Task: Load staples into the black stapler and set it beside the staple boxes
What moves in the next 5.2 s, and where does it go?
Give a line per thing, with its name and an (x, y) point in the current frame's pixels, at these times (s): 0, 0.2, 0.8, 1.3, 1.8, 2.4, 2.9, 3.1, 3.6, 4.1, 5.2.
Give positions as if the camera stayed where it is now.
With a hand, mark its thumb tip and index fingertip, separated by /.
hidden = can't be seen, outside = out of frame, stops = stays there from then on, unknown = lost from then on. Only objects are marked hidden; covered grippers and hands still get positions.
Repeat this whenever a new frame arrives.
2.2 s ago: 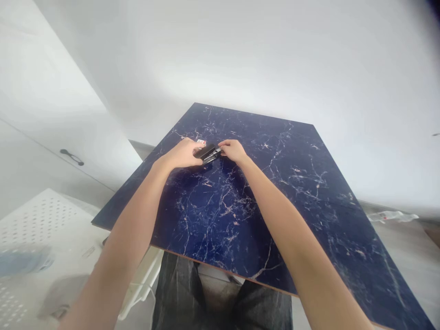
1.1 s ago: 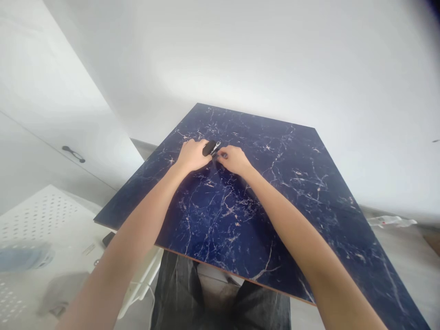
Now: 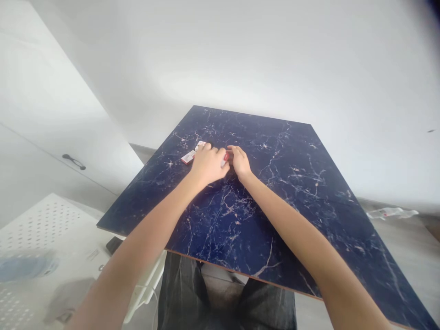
black stapler with orange button: (199, 160) (197, 161) (205, 155) (207, 149) (196, 148) stops
red and white staple box: (225, 159) (223, 161) (215, 166) (209, 161) stops
left hand: (226, 162)/(222, 158) (226, 163)/(223, 160) (202, 145)/(203, 152) (206, 144)/(208, 141) (210, 165)/(220, 160) (259, 201)/(259, 182) (251, 214)/(257, 189) stops
right hand: (231, 150)/(224, 148) (231, 152)/(225, 151) (210, 173)/(213, 158) (221, 175)/(220, 161) (269, 187)/(264, 178) (257, 209)/(259, 181) (251, 220)/(253, 185) stops

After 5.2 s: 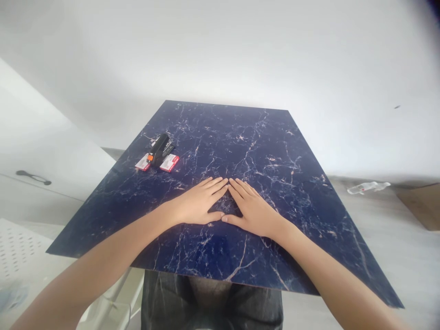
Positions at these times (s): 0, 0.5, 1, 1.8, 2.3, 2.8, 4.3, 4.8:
black stapler with orange button: (159, 149) (159, 149) (161, 145) (215, 181) (215, 185) (216, 186) (216, 188) (217, 189)
red and white staple box: (143, 163) (143, 163) (154, 169) (181, 182) hidden hidden (190, 183) (190, 183)
red and white staple box: (169, 162) (169, 162) (169, 162) (212, 205) stops
white staple box with picture: (154, 143) (154, 143) (175, 152) (220, 170) (220, 173) stops
silver strip of staples: hidden hidden hidden hidden hidden (229, 199) (240, 189) (240, 191)
left hand: (224, 215)/(230, 188) (223, 204)/(229, 184) (166, 151)/(164, 147) (218, 185)/(221, 175) (213, 193)/(223, 177) (212, 193)/(219, 184) (200, 191)/(211, 184) (201, 192)/(213, 185)

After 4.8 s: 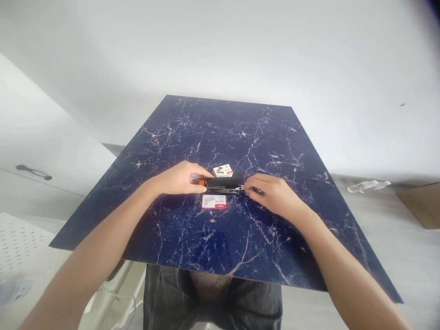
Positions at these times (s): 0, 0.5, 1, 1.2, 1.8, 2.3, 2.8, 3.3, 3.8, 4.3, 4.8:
black stapler with orange button: (220, 185) (220, 185) (218, 186) (219, 186) (239, 177) stops
red and white staple box: (195, 178) (195, 178) (195, 178) (195, 178) (195, 178) (195, 178) (201, 185) (205, 190) (226, 189) stops
red and white staple box: (214, 202) (214, 202) (214, 202) (214, 202) (220, 204) (227, 193) (225, 189) (225, 189) (225, 189) (226, 198) (225, 200)
left hand: (204, 188)/(215, 181) (203, 189)/(214, 181) (200, 193)/(209, 184) (201, 192)/(208, 184) (224, 212)/(235, 190) (223, 206)/(235, 192) (206, 187)/(217, 178) (204, 199)/(215, 183) (223, 200)/(231, 182) (223, 200)/(231, 181) (221, 185)/(224, 172)
right hand: (251, 188)/(246, 192) (260, 183)/(257, 184) (244, 200)/(241, 198) (235, 207)/(236, 205) (250, 183)/(245, 170) (239, 198)/(241, 168) (236, 200)/(241, 169) (235, 200)/(241, 168) (236, 200)/(241, 168) (242, 202)/(241, 168) (241, 202)/(241, 167)

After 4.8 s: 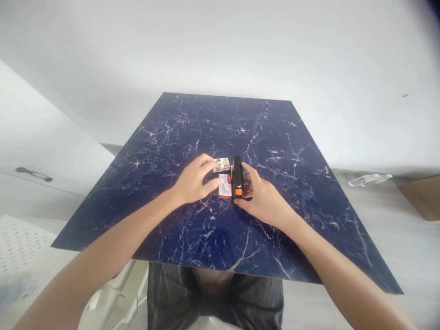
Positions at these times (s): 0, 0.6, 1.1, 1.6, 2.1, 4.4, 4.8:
black stapler with orange button: (238, 176) (237, 177) (237, 177) (237, 176) (255, 169) (329, 161) (329, 161)
red and white staple box: (225, 185) (225, 185) (225, 185) (225, 184) (243, 176) (314, 167) (314, 167)
red and white staple box: (225, 197) (225, 197) (225, 197) (225, 195) (242, 186) (310, 177) (310, 177)
white staple box with picture: (221, 165) (221, 164) (225, 165) (225, 166) (245, 160) (309, 152) (309, 152)
left hand: (220, 182)/(223, 169) (209, 172)/(221, 163) (210, 182)/(227, 167) (221, 201)/(229, 173) (241, 192)/(245, 154) (232, 187)/(239, 182) (229, 188)/(237, 174)
right hand: (240, 198)/(240, 164) (240, 198)/(240, 164) (241, 198)/(240, 164) (235, 194)/(240, 163) (255, 183)/(257, 157) (242, 203)/(227, 189) (220, 195)/(223, 168)

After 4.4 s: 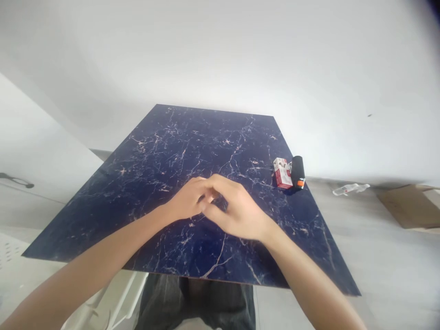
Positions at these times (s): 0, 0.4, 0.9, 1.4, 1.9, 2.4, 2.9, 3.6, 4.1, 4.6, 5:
black stapler with orange button: (298, 172) (298, 172) (298, 172) (298, 172) (298, 172) (298, 172) (298, 172) (292, 169) (209, 162) (177, 164) (151, 165)
red and white staple box: (284, 177) (284, 177) (284, 177) (284, 177) (284, 177) (284, 177) (284, 177) (280, 177) (235, 175) (181, 172) (129, 170)
white staple box with picture: (280, 164) (280, 164) (280, 164) (280, 164) (280, 164) (280, 164) (280, 164) (275, 164) (196, 158) (168, 156) (144, 154)
left hand: (211, 196)/(217, 191) (209, 197)/(217, 183) (206, 201)/(211, 184) (207, 201)/(211, 184) (207, 201)/(211, 184) (206, 197)/(210, 185) (194, 176)/(179, 190) (198, 181)/(201, 183) (194, 178)/(198, 178) (143, 150)/(151, 145) (142, 178)/(147, 160)
right hand: (209, 210)/(194, 198) (199, 203)/(204, 178) (196, 207)/(203, 180) (198, 210)/(202, 180) unknown

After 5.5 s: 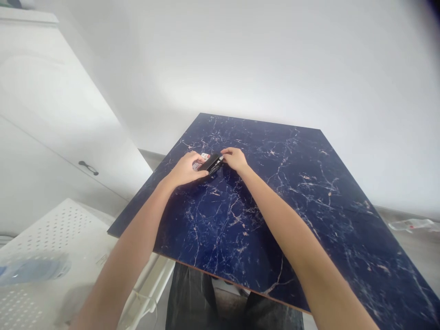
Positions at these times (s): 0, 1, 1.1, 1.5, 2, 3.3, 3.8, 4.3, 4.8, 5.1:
black stapler with orange button: (211, 165) (209, 161) (207, 160) (205, 164) (204, 166) hidden (194, 158) stops
silver strip of staples: (221, 157) (219, 166) (218, 167) (217, 171) (217, 171) hidden hidden hidden hidden hidden
left hand: (207, 172)/(205, 165) (207, 171)/(210, 158) (206, 169)/(208, 157) (198, 180)/(203, 162) (196, 181)/(201, 165) (218, 172)/(219, 161) (277, 211)/(272, 187) (269, 217)/(270, 194) stops
right hand: (226, 158)/(218, 156) (229, 160)/(224, 159) (223, 170)/(220, 171) (222, 160)/(218, 144) (217, 167)/(212, 152) (258, 180)/(251, 173) (263, 223)/(272, 186) (265, 223)/(264, 192) stops

